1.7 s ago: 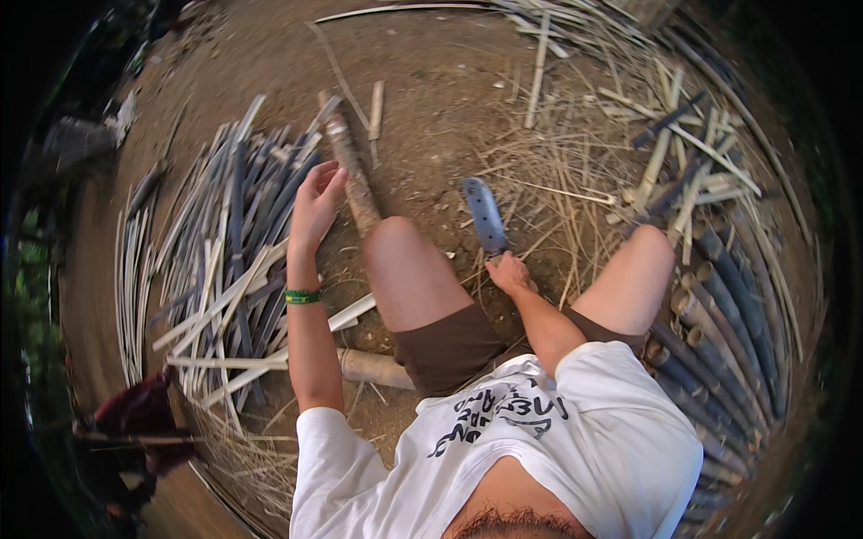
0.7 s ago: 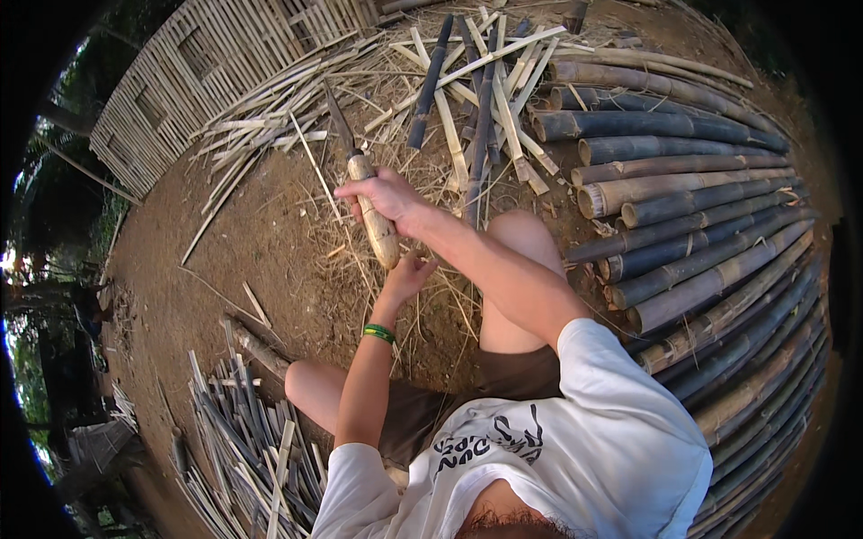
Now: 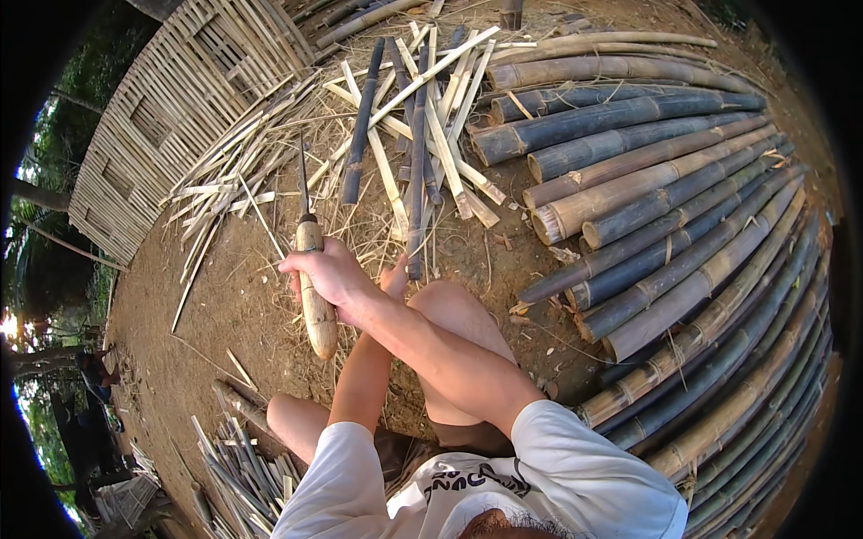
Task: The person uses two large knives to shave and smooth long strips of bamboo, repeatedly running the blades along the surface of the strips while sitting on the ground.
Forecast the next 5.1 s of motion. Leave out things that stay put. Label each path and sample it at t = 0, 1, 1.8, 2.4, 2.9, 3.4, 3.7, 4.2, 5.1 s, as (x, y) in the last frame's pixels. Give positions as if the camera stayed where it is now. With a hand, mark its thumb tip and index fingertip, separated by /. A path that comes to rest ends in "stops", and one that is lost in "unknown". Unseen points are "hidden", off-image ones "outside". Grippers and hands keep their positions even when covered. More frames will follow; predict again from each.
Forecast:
large knife with wooden handle: (307, 226) (289, 254) (273, 270) (287, 282) (300, 283) (268, 269) (266, 234) (287, 206) (285, 208)
long bamboo strip with dark skin and pale inside: (418, 159) (392, 175) (307, 242) (277, 299) (293, 299) (264, 258) (266, 237) (310, 210) (319, 240)
left hand: (405, 253)/(398, 268) (355, 265)/(363, 267) (235, 356)/(242, 356) (201, 385)/(213, 390) (229, 407)/(241, 405) (270, 411)/(281, 410) (307, 391)/(318, 395) (338, 358)/(344, 350) (222, 339)/(240, 342)
right hand: (286, 263)/(293, 267) (267, 297)/(276, 296) (262, 308)/(272, 305) (273, 308)/(284, 296) (272, 307)/(291, 292) (249, 306)/(261, 276) (248, 280)/(262, 246) (271, 256)/(284, 221) (271, 258)/(280, 224)

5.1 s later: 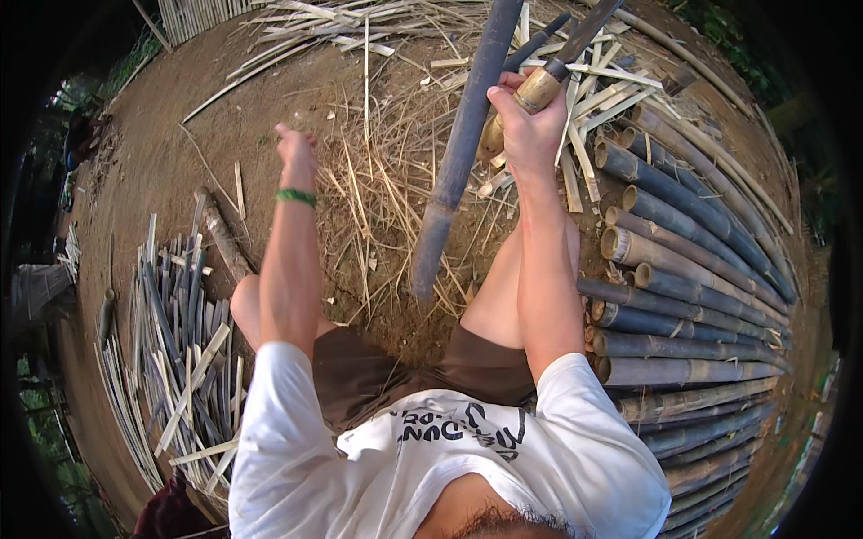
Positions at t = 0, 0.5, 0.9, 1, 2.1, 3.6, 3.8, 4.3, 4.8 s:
large knife with wooden handle: (554, 70) (492, 72) (445, 62) (439, 62) (372, 122) (305, 249) (272, 261) (308, 246) (285, 256)
long bamboo strip with dark skin and pale inside: (472, 115) (423, 100) (389, 28) (381, 25) (143, 192) (153, 264) (155, 263) (150, 253) (147, 257)
left hand: (286, 130)/(300, 146) (301, 156)/(309, 148) outside outside unknown
right hand: (497, 88)/(526, 74) (437, 97)/(463, 80) (391, 121)/(412, 95) (388, 128)/(406, 102) (359, 160)/(372, 159) (296, 255)/(308, 269) (284, 278)/(299, 284) (301, 253)/(311, 270) (293, 272)/(307, 283)

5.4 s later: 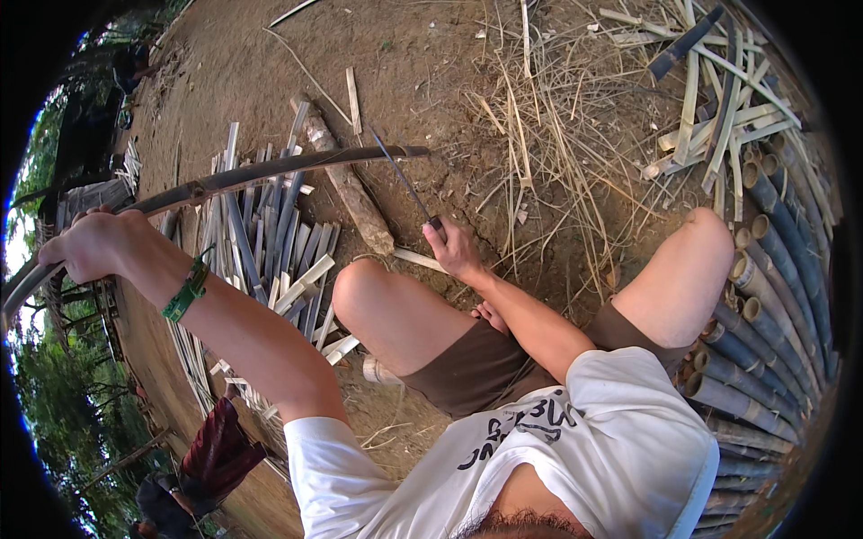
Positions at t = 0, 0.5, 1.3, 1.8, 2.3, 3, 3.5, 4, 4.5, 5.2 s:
large knife with wooden handle: (419, 202) (463, 183) (507, 136) (474, 170) (310, 63) (305, 171) (413, 146) (491, 165) (505, 149) (465, 149)
long bamboo strip with dark skin and pale inside: (218, 182) (206, 164) (183, 67) (161, 197) (36, 251) (106, 239) (164, 225) (232, 224) (248, 163) (184, 150)
left hand: (51, 264)/(77, 228) (37, 232)/(71, 190) unknown
right hand: (429, 221)/(437, 230) (461, 203)/(465, 221) (513, 174)/(507, 185) (488, 218)/(488, 226) (441, 257)/(426, 228) (435, 280)/(454, 260) (466, 277)/(463, 262) (497, 191)/(503, 211) (501, 161)/(508, 192) (477, 183)/(484, 190)

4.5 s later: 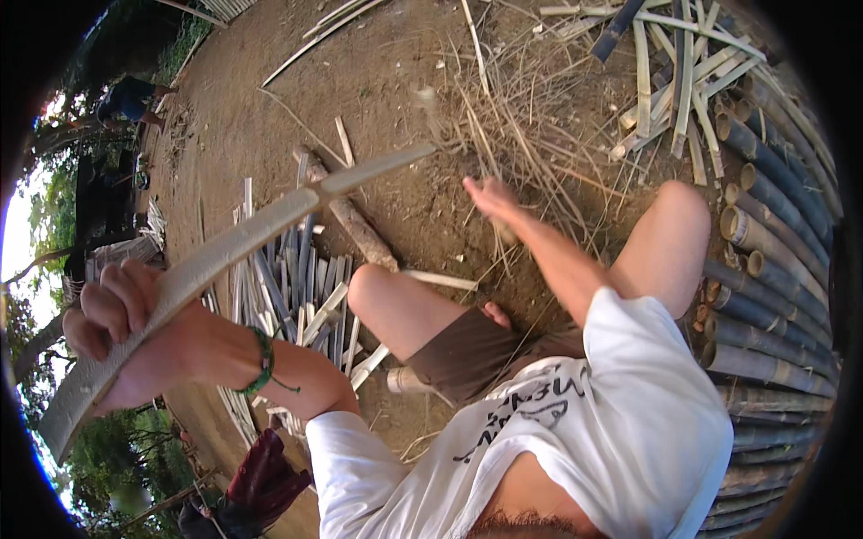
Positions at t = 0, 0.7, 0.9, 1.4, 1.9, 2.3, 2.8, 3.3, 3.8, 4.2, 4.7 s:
large knife with wooden handle: (461, 172) (413, 185) (338, 189) (281, 241) (313, 231) (291, 258) (293, 280) (448, 192) (264, 260) (300, 244) (412, 185)
long bamboo strip with dark skin and pale inside: (249, 232) (214, 229) (200, 227) (199, 256) (209, 272) (212, 277) (231, 269) (247, 257) (238, 237) (250, 243) (252, 239)
left hand: (88, 412)/(114, 345) (74, 346)/(105, 295) (66, 339)/(87, 292) (81, 385)/(87, 328) (111, 438)/(108, 345) (108, 434)/(113, 361) (113, 455)/(112, 358) (104, 446)/(117, 357) (75, 403)/(105, 336) (86, 415)/(103, 355) (85, 397)/(93, 343)
right hand: (460, 184)/(474, 208) (427, 208)/(440, 212) (380, 232)/(394, 218) (338, 293)/(351, 261) (365, 296)/(386, 273) (370, 320)/(388, 295) (385, 305)/(399, 280) (457, 216)/(468, 232) (352, 296)/(374, 266) (378, 263)/(399, 251) (438, 206)/(451, 216)

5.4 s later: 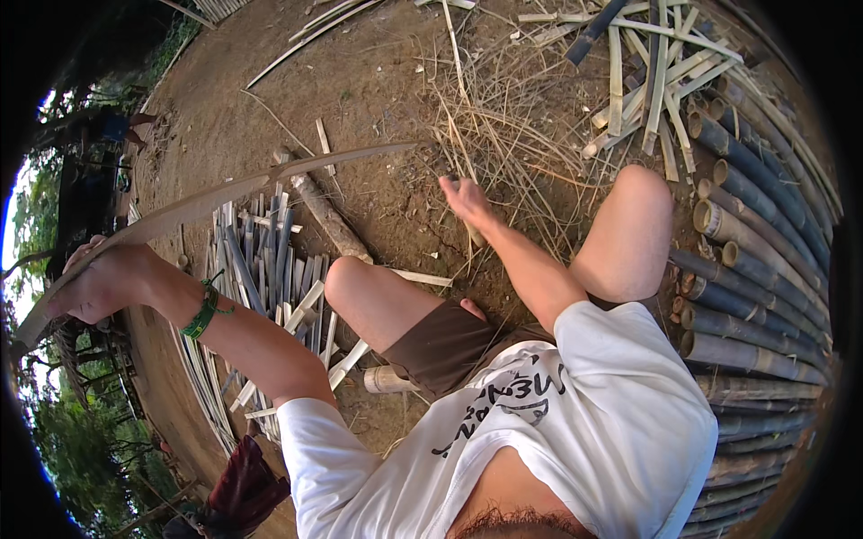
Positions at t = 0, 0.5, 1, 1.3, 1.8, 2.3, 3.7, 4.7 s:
large knife with wooden handle: (449, 172) (360, 199) (313, 218) (348, 196) (368, 205) (365, 198) (402, 180) (423, 180)
long bamboo strip with dark skin and pale inside: (216, 197) (218, 221) (214, 247) (216, 243) (211, 253) (194, 207) (211, 220) (201, 219)
left hand: (55, 329)/(79, 268) (49, 348)/(70, 305) (65, 356)/(80, 329) (65, 354)/(80, 334) (67, 361)/(88, 328) (41, 299)/(67, 248) (46, 325)/(62, 303) (48, 330)/(71, 295)
right hand: (438, 184)/(448, 203) (375, 223)/(392, 226) (344, 242)/(360, 242) (363, 224)/(382, 232) (392, 215)/(405, 225) (370, 216)/(383, 228) (406, 196)/(420, 212) (428, 192)/(431, 211)

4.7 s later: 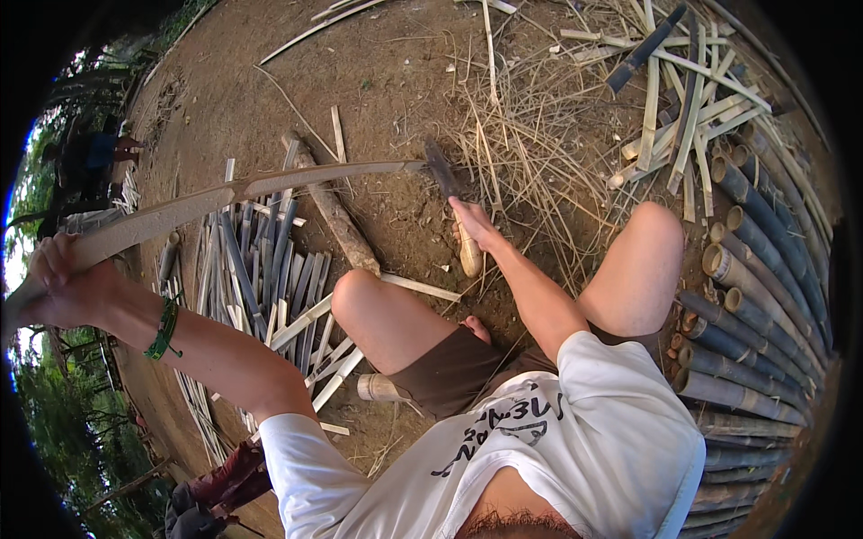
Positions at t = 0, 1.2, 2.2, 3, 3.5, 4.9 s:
large knife with wooden handle: (448, 186) (435, 185) (429, 183) (442, 179) (438, 175) (409, 183)
long bamboo strip with dark skin and pale inside: (202, 202) (202, 216) (202, 214) (216, 239) (209, 220) (201, 217)
left hand: (25, 323)/(48, 285) (38, 341)/(57, 295) (42, 294)/(60, 299) (57, 378)/(65, 345) (48, 340)/(60, 296) (32, 333)/(47, 288)
right hand: (452, 200)/(452, 220) (451, 199)/(437, 213) (440, 190)/(429, 209) (454, 183)/(451, 201) (450, 182)/(447, 197) (427, 193)/(420, 213)

